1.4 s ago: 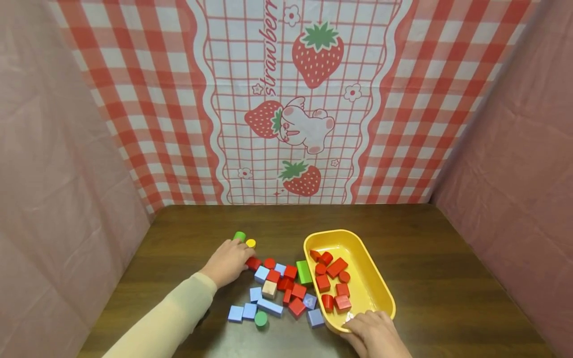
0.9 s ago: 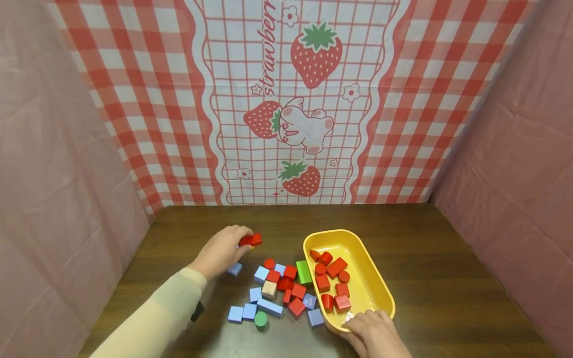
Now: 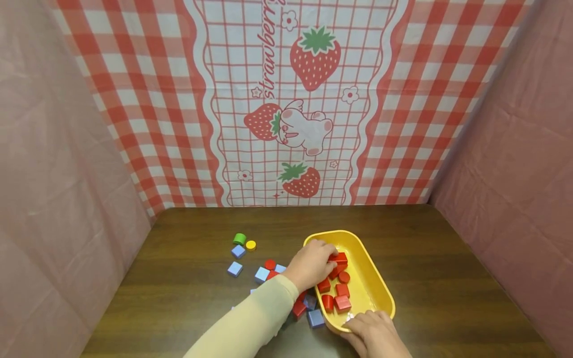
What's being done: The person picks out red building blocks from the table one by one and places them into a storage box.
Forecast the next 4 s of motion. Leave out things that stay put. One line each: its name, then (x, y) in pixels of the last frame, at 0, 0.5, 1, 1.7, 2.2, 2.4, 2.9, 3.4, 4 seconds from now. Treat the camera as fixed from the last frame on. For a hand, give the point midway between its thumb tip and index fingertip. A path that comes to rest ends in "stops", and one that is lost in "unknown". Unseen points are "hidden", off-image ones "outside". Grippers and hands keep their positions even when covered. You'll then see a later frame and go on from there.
red cylinder block: (269, 265) (269, 265) (269, 265) (269, 265) (269, 265) (269, 265) (266, 261) (286, 240) (338, 282)
left hand: (341, 259) (330, 248) (332, 253) (333, 244) (292, 241) (283, 257) (278, 255) (297, 241) (348, 283)

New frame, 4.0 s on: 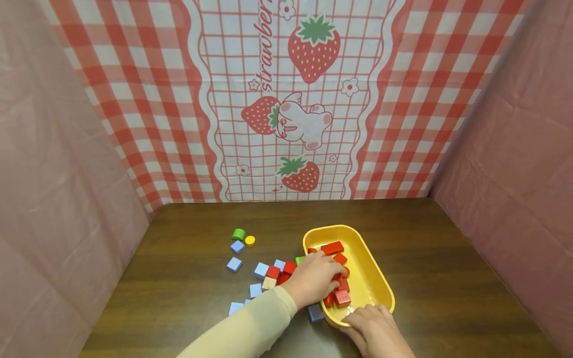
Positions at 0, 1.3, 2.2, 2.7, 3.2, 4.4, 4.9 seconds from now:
red cube block: (272, 272) hidden (273, 269) (273, 269) (271, 268) (337, 277) hidden
left hand: (348, 279) (309, 263) (282, 266) (283, 266) (283, 266) (348, 275) (347, 271)

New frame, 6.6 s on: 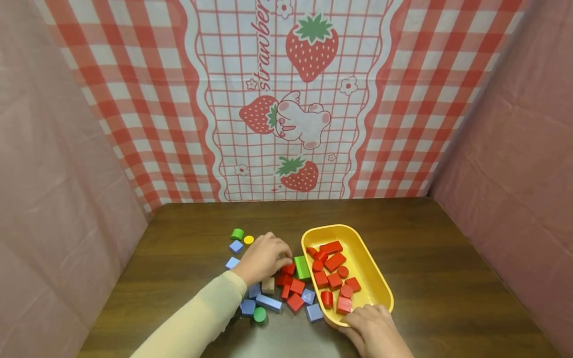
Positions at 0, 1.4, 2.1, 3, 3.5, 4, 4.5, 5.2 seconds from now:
red cube block: (288, 267) (329, 256) (359, 269) stops
red cube block: (295, 302) (295, 302) (295, 302) (295, 302) (295, 302) (294, 317) (297, 307) (341, 296)
left hand: (299, 260) (344, 256) (361, 274) (353, 261) (296, 286) (296, 318) (301, 310) (350, 296)

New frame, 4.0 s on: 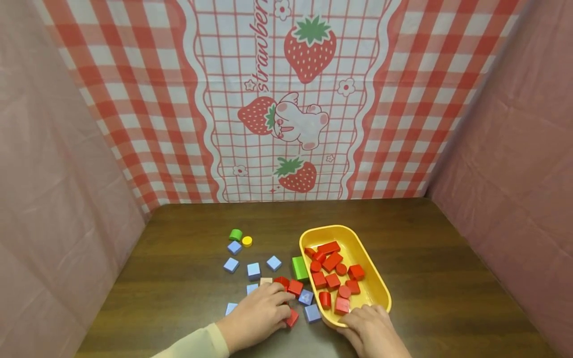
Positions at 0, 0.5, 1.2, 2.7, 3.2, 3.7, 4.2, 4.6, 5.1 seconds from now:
red cube block: (292, 317) (295, 307) (339, 296) hidden (333, 293) stops
red cube block: (295, 287) (295, 287) (295, 287) (295, 287) (297, 288) (298, 289) (294, 286) (322, 277) (349, 282)
left hand: (294, 318) (298, 310) (348, 296) (350, 295) (322, 267) (306, 290) (301, 288) (333, 276) (360, 286)

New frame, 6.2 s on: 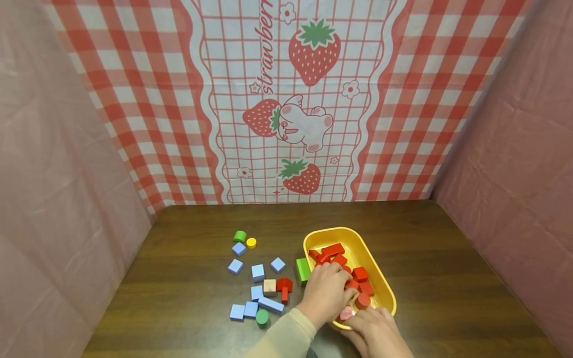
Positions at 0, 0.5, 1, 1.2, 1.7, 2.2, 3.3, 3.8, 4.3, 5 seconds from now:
flat red block: (285, 294) (285, 294) (285, 296) (286, 296) (286, 297) (290, 298) hidden (349, 295) (353, 301) (355, 303)
left hand: (358, 283) (359, 283) (316, 266) (304, 286) (293, 298) (301, 294) (353, 296) (360, 297) stops

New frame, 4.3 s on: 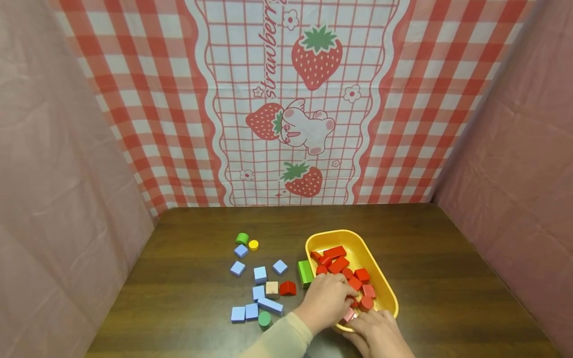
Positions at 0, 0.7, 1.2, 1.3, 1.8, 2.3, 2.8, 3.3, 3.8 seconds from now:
red half-round block: (287, 288) (287, 288) (287, 288) (287, 288) (287, 288) (292, 288) (301, 263) (322, 252) (318, 252)
left hand: (360, 297) (363, 298) (360, 303) (361, 303) (355, 285) (300, 290) (310, 265) (328, 252) (298, 243)

